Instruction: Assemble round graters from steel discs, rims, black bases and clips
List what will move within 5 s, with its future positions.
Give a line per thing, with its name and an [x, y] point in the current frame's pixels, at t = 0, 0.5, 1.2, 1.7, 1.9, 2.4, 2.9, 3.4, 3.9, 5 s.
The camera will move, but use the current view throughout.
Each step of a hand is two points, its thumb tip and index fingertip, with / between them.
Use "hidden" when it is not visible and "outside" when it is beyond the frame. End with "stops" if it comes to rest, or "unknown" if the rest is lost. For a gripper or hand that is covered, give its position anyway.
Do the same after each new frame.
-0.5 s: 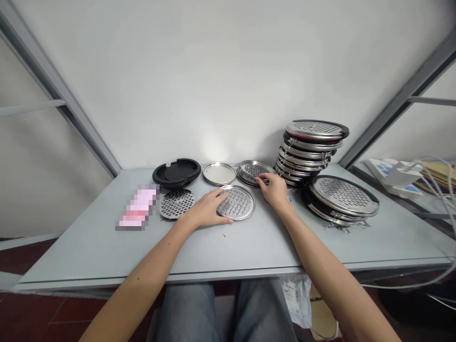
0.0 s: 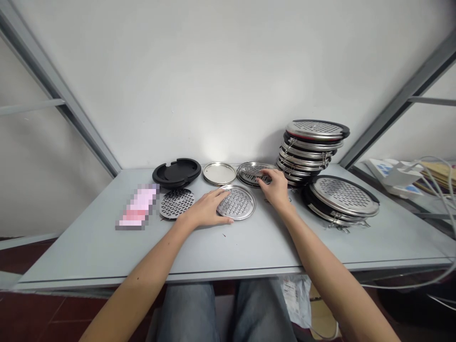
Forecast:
perforated steel grater disc: [254, 172] [255, 170] [236, 173] [236, 180] [236, 182] [236, 194] [237, 200] stops
left hand: [233, 222]/[231, 191] [233, 214]/[231, 190] [228, 196]/[208, 163] [234, 206]/[217, 166] [235, 208]/[216, 166] [235, 216]/[224, 178] [236, 222]/[230, 185] [236, 225]/[230, 183] [234, 224]/[228, 182] [236, 221]/[230, 187]
right hand: [259, 177]/[259, 173] [258, 177]/[256, 178] [255, 177]/[257, 173] [254, 173]/[249, 175] [252, 175]/[250, 171] [249, 182]/[248, 189] [249, 187]/[251, 196] [250, 186]/[253, 194] [250, 187]/[251, 192] [250, 184]/[249, 186]

